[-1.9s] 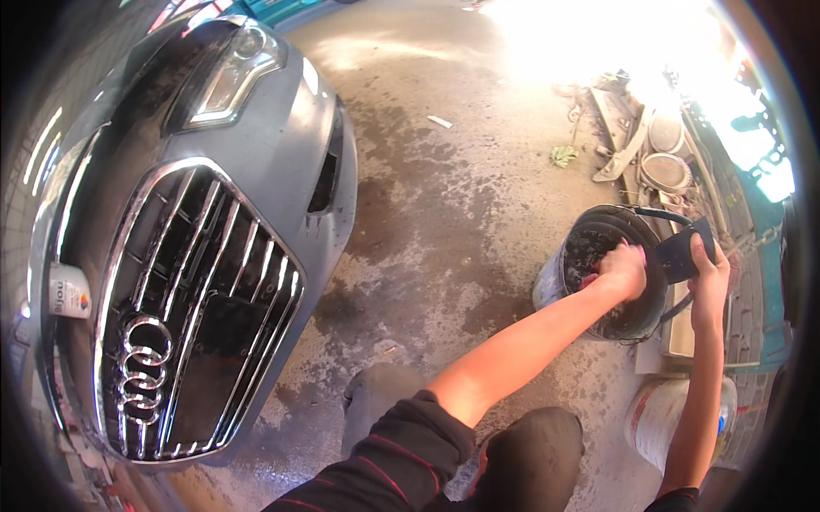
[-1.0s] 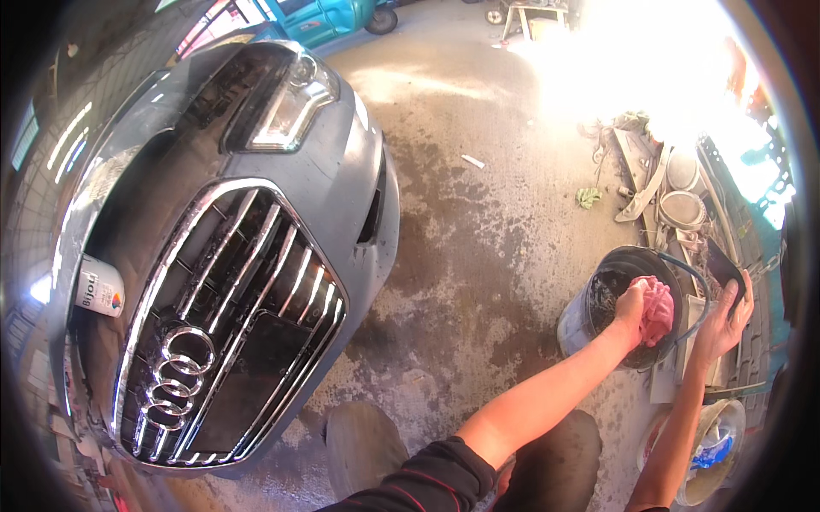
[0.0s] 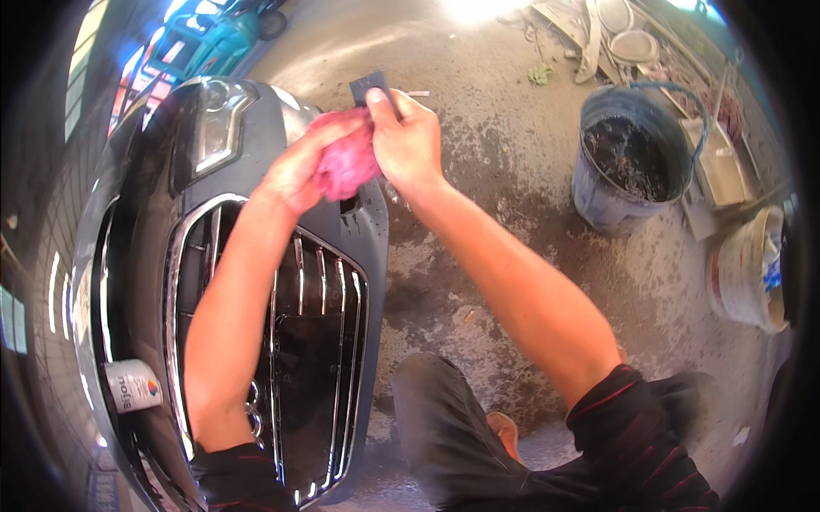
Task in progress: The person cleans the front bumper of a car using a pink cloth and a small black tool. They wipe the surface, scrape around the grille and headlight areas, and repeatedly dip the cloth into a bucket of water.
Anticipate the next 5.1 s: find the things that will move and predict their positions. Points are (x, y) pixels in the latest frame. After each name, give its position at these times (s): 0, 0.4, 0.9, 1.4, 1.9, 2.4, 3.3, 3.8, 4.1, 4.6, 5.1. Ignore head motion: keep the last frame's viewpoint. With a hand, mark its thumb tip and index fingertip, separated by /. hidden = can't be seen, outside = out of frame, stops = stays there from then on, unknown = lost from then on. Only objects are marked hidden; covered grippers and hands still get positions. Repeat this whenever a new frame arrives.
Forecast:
pink cloth: (346, 159) (319, 239) (328, 283) (329, 282) (328, 285) (324, 285) (321, 289) (328, 289) stops
small black sanding pad: (372, 92) (371, 183) (374, 269) (376, 324) hidden hidden hidden (383, 315) (404, 309) (378, 321) (375, 342)
left hand: (360, 117)/(371, 116) (326, 244)/(334, 220) (316, 300)/(324, 280) (323, 296)/(324, 280) (319, 299)/(325, 279) (309, 301)/(316, 279) (304, 304)/(315, 281) (317, 303)/(329, 280) stops
right hand: (390, 93)/(384, 105) (400, 270)/(402, 254) (368, 344)/(374, 315) (367, 345)/(372, 317) (362, 335)/(376, 308) (370, 311)/(382, 292) (374, 317)/(383, 301) (387, 321)/(389, 308) (409, 302)/(409, 297) (371, 318)/(378, 320) (370, 336)/(373, 330)

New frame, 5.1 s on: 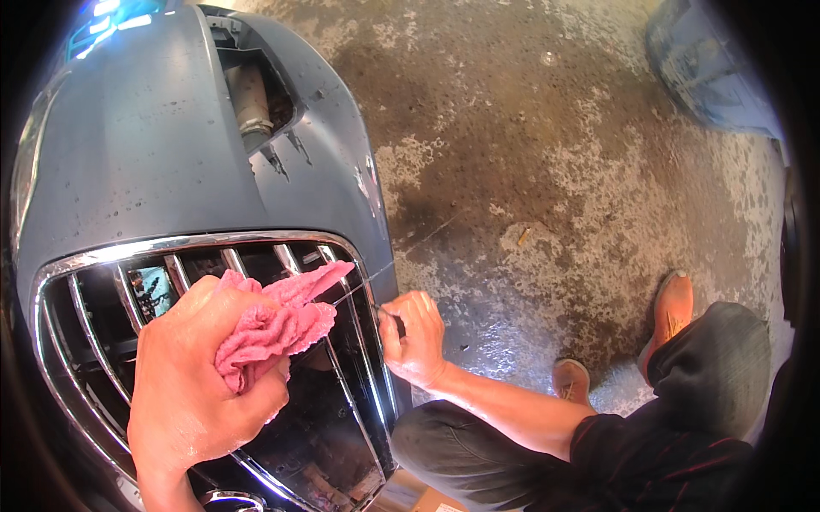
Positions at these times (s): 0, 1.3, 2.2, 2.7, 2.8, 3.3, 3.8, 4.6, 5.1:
pink cloth: (272, 326) (188, 267) (188, 234) (170, 226) (163, 232) (159, 227) (164, 227) (167, 227) (171, 230)
small black sanding pad: (395, 324) (366, 258) (319, 150) (312, 118) (334, 166) (349, 173) (348, 172) (327, 173) (342, 117)
left hand: (271, 368)/(263, 320) (191, 292)/(179, 249) (179, 273)/(159, 218) (158, 263)/(139, 205) (157, 264)/(140, 208) (153, 257)/(127, 208) (153, 258)/(132, 209) (161, 259)/(138, 211) (150, 262)/(135, 218)
right hand: (385, 314)/(387, 306) (369, 251)/(365, 246) (319, 173)/(315, 142) (319, 151)/(313, 121) (335, 189)/(325, 153) (343, 211)/(332, 167) (342, 197)/(333, 157) (354, 199)/(317, 153) (324, 185)/(327, 139)

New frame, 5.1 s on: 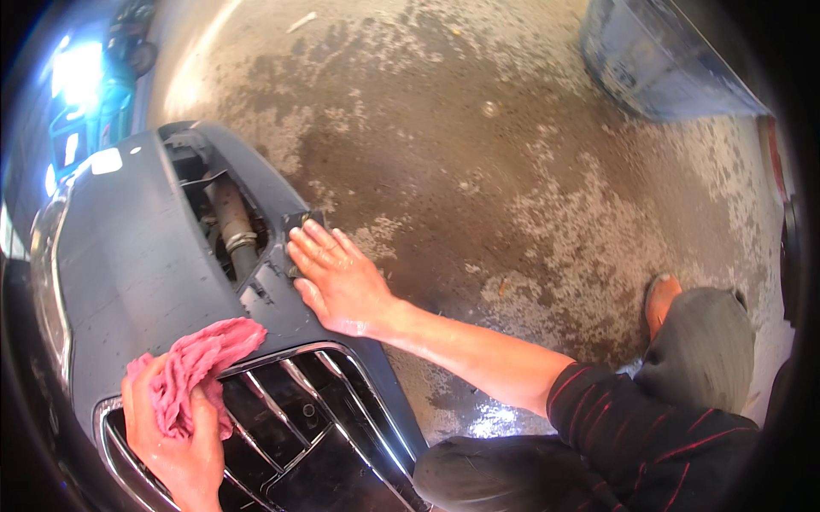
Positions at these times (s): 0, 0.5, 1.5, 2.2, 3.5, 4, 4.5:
small black sanding pad: (307, 228) hidden hidden (308, 303) (286, 264) (273, 255) (305, 304)
left hand: (186, 392)/(166, 364) (175, 392)/(152, 365) (184, 398)/(163, 375) (193, 396)/(173, 366) (202, 384)/(181, 356) (206, 383)/(182, 356) (198, 384)/(179, 356)
right hand: (307, 293)/(300, 249) (316, 278)/(321, 235) (324, 281)/(322, 243) (310, 358)/(297, 311) (300, 297)/(269, 263) (291, 291)/(259, 264) (319, 358)/(292, 310)

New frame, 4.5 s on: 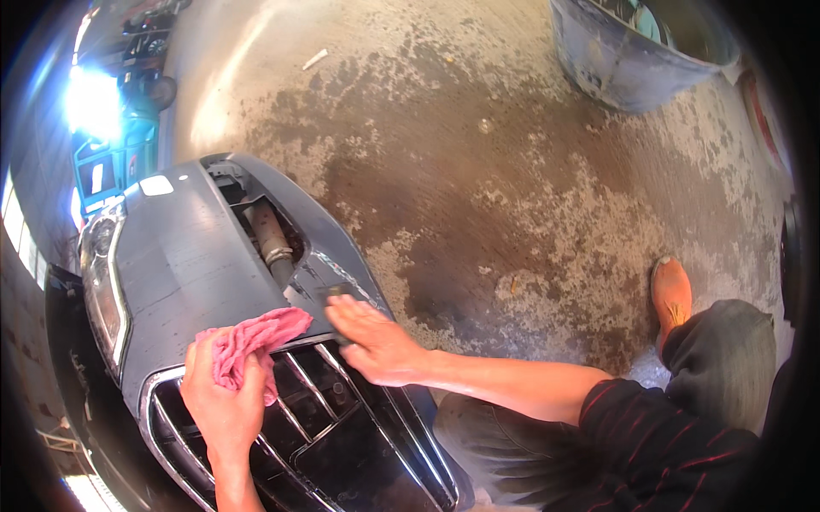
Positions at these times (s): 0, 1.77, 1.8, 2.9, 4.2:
pink cloth: (250, 342) (231, 344) (231, 344) (232, 343) (219, 344)
small black sanding pad: (338, 302) (305, 286) (306, 287) (321, 305) (361, 276)
left hand: (246, 358)/(231, 335) (221, 364)/(213, 340) (220, 365)/(212, 340) (225, 362)/(219, 337) (206, 364)/(202, 341)
right hand: (350, 349)/(327, 308) (317, 326)/(293, 297) (315, 325)/(291, 296) (329, 354)/(313, 312) (349, 288)/(350, 283)

